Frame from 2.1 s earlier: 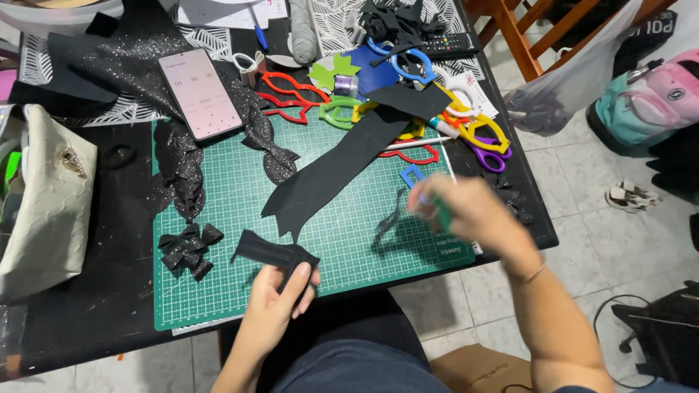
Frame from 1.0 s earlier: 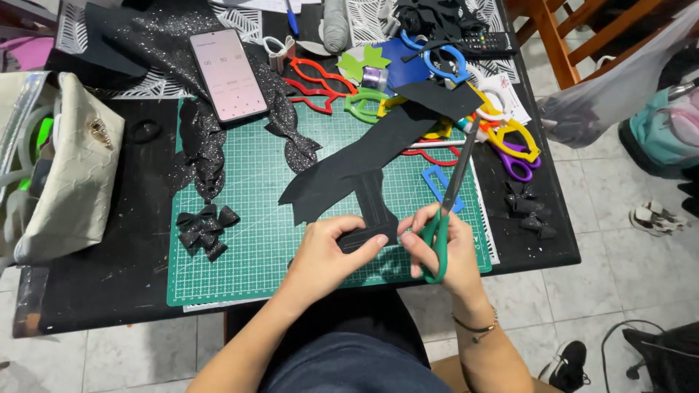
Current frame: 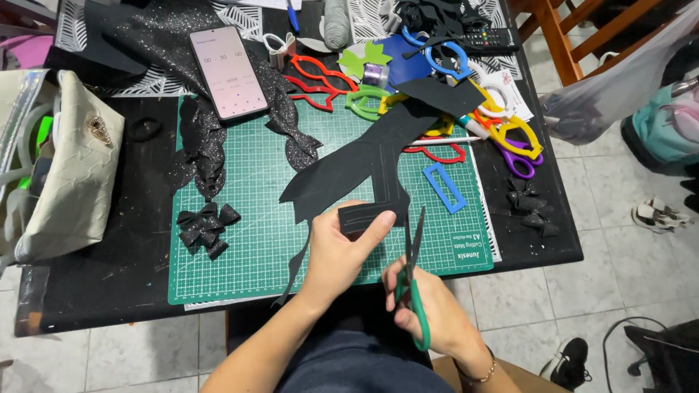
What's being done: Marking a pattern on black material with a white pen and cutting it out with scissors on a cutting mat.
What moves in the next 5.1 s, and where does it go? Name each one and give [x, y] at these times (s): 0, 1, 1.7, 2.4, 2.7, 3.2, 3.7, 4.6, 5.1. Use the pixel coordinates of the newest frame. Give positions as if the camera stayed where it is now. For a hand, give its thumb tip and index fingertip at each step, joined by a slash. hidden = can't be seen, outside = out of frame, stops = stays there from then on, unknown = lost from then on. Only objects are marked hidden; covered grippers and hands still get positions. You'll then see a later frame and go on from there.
green-handled scissors: [411, 273] [410, 274] [413, 273] [419, 265] [416, 260] [452, 241] [412, 167] [428, 208] [476, 216]
marked black material piece: [382, 207] [390, 216] [394, 218] [405, 219] [402, 217] [377, 212] [345, 214] [373, 219] [382, 204]
left hand: [390, 215]/[377, 232] [397, 226]/[374, 252] [403, 229]/[382, 251] [414, 230]/[401, 243] [410, 225]/[392, 246] [390, 223]/[383, 224] [332, 241]/[331, 228] [356, 208]/[360, 209] [361, 207]/[362, 208]
right hand: [400, 315]/[389, 296] [394, 309]/[392, 296] [388, 308]/[398, 303] [396, 295]/[406, 288] [390, 284]/[404, 289] [420, 266]/[428, 268] [410, 186]/[422, 185] [392, 230]/[404, 216] [430, 246]/[445, 240]

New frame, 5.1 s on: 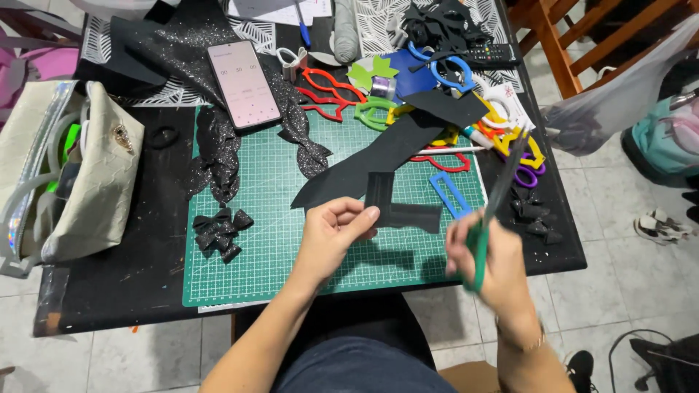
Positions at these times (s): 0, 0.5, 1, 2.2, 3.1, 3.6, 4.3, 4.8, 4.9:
green-handled scissors: [485, 222] [407, 275] [405, 260] [412, 272] [416, 275] stops
marked black material piece: [393, 210] [397, 197] [399, 204] [402, 206] [404, 206] [406, 213] [405, 222] [406, 228] [407, 228]
left hand: [373, 213]/[373, 214] [383, 208]/[378, 216] [390, 214]/[384, 224] [397, 223]/[390, 234] [401, 215]/[388, 231] [404, 223]/[392, 235] [406, 220]/[396, 224] [410, 224]/[401, 229] [410, 224]/[404, 228]
right hand: [441, 249]/[454, 244] [402, 313]/[393, 301] [396, 295]/[390, 285] [399, 305]/[399, 297] [401, 308]/[402, 301] [401, 310]/[404, 300] [400, 309]/[402, 296] [400, 307]/[407, 299] [400, 306]/[408, 300]

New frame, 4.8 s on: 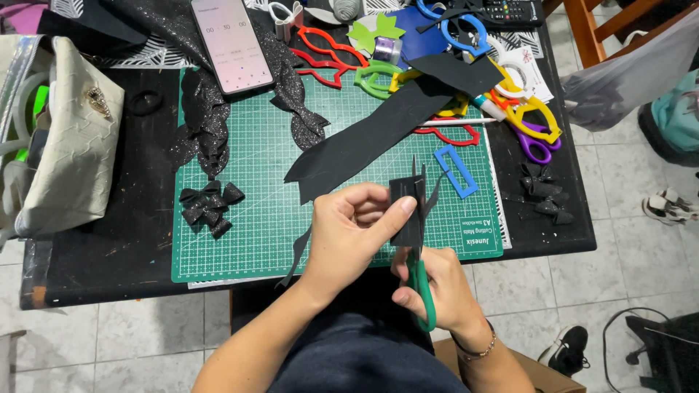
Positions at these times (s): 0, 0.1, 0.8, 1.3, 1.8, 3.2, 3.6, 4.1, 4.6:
green-handled scissors: [417, 257] [417, 256] [421, 252] [418, 247] [423, 236] [474, 231] [464, 242] [468, 241] [425, 272]
marked black material piece: [406, 210] [407, 209] [412, 221] [409, 219] [410, 218] [409, 214] [418, 250] [412, 239] [417, 242]
left hand: [410, 205]/[400, 211] [411, 205]/[404, 209] [415, 207]/[401, 218] [413, 202]/[401, 207] [411, 203]/[407, 204] [414, 229]/[409, 221] [405, 256]/[421, 252] [414, 238]/[412, 225] [420, 232]/[408, 245]
right hand: [396, 294]/[405, 284] [396, 294]/[406, 285] [403, 292]/[398, 286] [393, 275]/[408, 275] [394, 262]/[406, 275] [418, 242]/[419, 237] [414, 262]/[409, 250] [411, 247]/[417, 245] [412, 323]/[396, 295]

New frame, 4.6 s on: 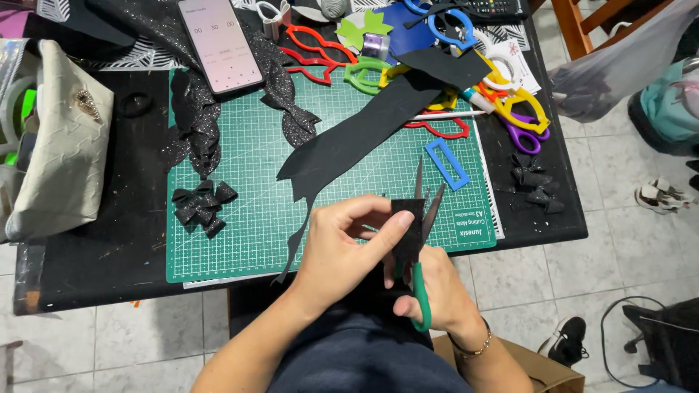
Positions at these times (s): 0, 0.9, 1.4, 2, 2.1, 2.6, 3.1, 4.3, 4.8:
green-handled scissors: [417, 260] [418, 261] [419, 263] [420, 264] [421, 263] [444, 240] [465, 229] [406, 259] [405, 256]
marked black material piece: [407, 229] [410, 229] [410, 231] [411, 231] [411, 231] [410, 227] [405, 211] [402, 183] [404, 187]
left hand: [409, 219]/[399, 232] [410, 220]/[402, 232] [410, 221]/[403, 232] [410, 222]/[403, 231] [410, 221]/[404, 231] [410, 219]/[403, 224] [410, 239]/[410, 252] [392, 210]/[391, 210] [395, 211]/[392, 214]
right hand: [404, 309]/[390, 285] [399, 304]/[400, 286] [397, 302]/[401, 289] [398, 300]/[406, 291] [398, 299]/[407, 290] [427, 275]/[420, 271] [428, 244]/[419, 229] [389, 304]/[388, 281] [387, 297]/[390, 280]

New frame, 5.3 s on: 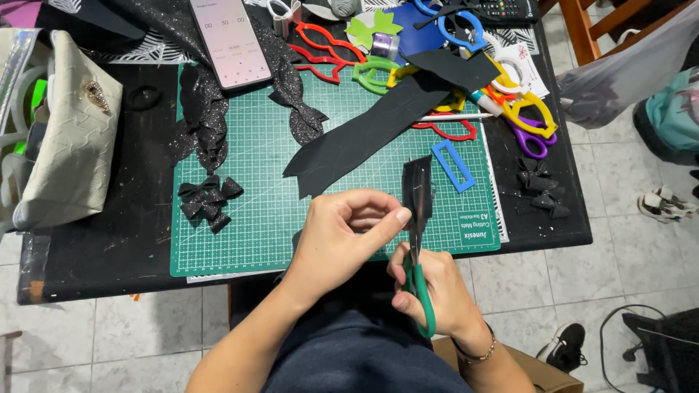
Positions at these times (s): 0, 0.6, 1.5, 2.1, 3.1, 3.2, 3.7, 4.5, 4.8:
green-handled scissors: [415, 260] [416, 266] [417, 267] [417, 260] [418, 257] [417, 256] [415, 252] [399, 236] [453, 230]
marked black material piece: [417, 192] [416, 196] [419, 201] [421, 209] [422, 216] [422, 214] [424, 215] [416, 211] [416, 211]
narrow black strip: hidden hidden hidden hidden hidden hidden hidden [375, 214] [418, 226]
left hand: [406, 216]/[403, 219] [404, 204]/[401, 206] [406, 211]/[402, 213] [410, 212]/[405, 214] [409, 207]/[407, 208] [409, 206]/[406, 208] [411, 208]/[405, 213] [373, 196]/[371, 193] [414, 230]/[412, 226]
right hand: [397, 299]/[403, 285] [395, 303]/[404, 292] [394, 301]/[407, 293] [397, 304]/[403, 284] [396, 307]/[402, 282] [396, 302]/[403, 281] [394, 296]/[403, 278] [374, 267]/[386, 265] [410, 242]/[420, 229]

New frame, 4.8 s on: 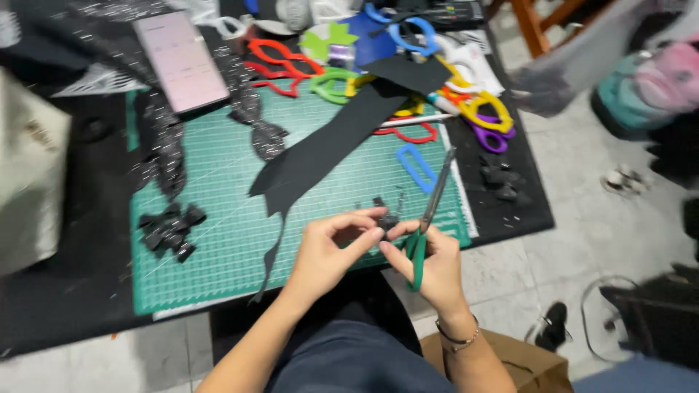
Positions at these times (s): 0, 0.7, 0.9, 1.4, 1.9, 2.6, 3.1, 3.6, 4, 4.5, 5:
green-handled scissors: [422, 229] [580, 223] [564, 221] [461, 190] [461, 169] [434, 194] [385, 252] [383, 249] [386, 250] [387, 252] [391, 256]
marked black material piece: [384, 214] [394, 220] [397, 219] [386, 203] [395, 201] [378, 184] [370, 174] [372, 176] [377, 180] [378, 183] [380, 186]
narrow black strip: [387, 229] [531, 219] [495, 199] [486, 194] stops
left hand: [382, 234]/[380, 230] [396, 225]/[388, 216] [395, 213]/[387, 213] [392, 190]/[396, 191] [382, 218]/[386, 212] [369, 204]/[368, 198] [368, 197]/[367, 198] [368, 199]/[366, 198] [372, 202]/[370, 204] [373, 204]/[371, 208] [374, 206]/[372, 210]
right hand: [382, 246]/[390, 232] [539, 217]/[545, 211] [519, 217]/[526, 212] [415, 202]/[420, 191] [408, 182]/[422, 177] [383, 208]/[404, 214] [375, 293]/[370, 274] [369, 290]/[371, 273] [374, 290]/[373, 273] [374, 290]/[377, 275] [373, 291]/[381, 281]

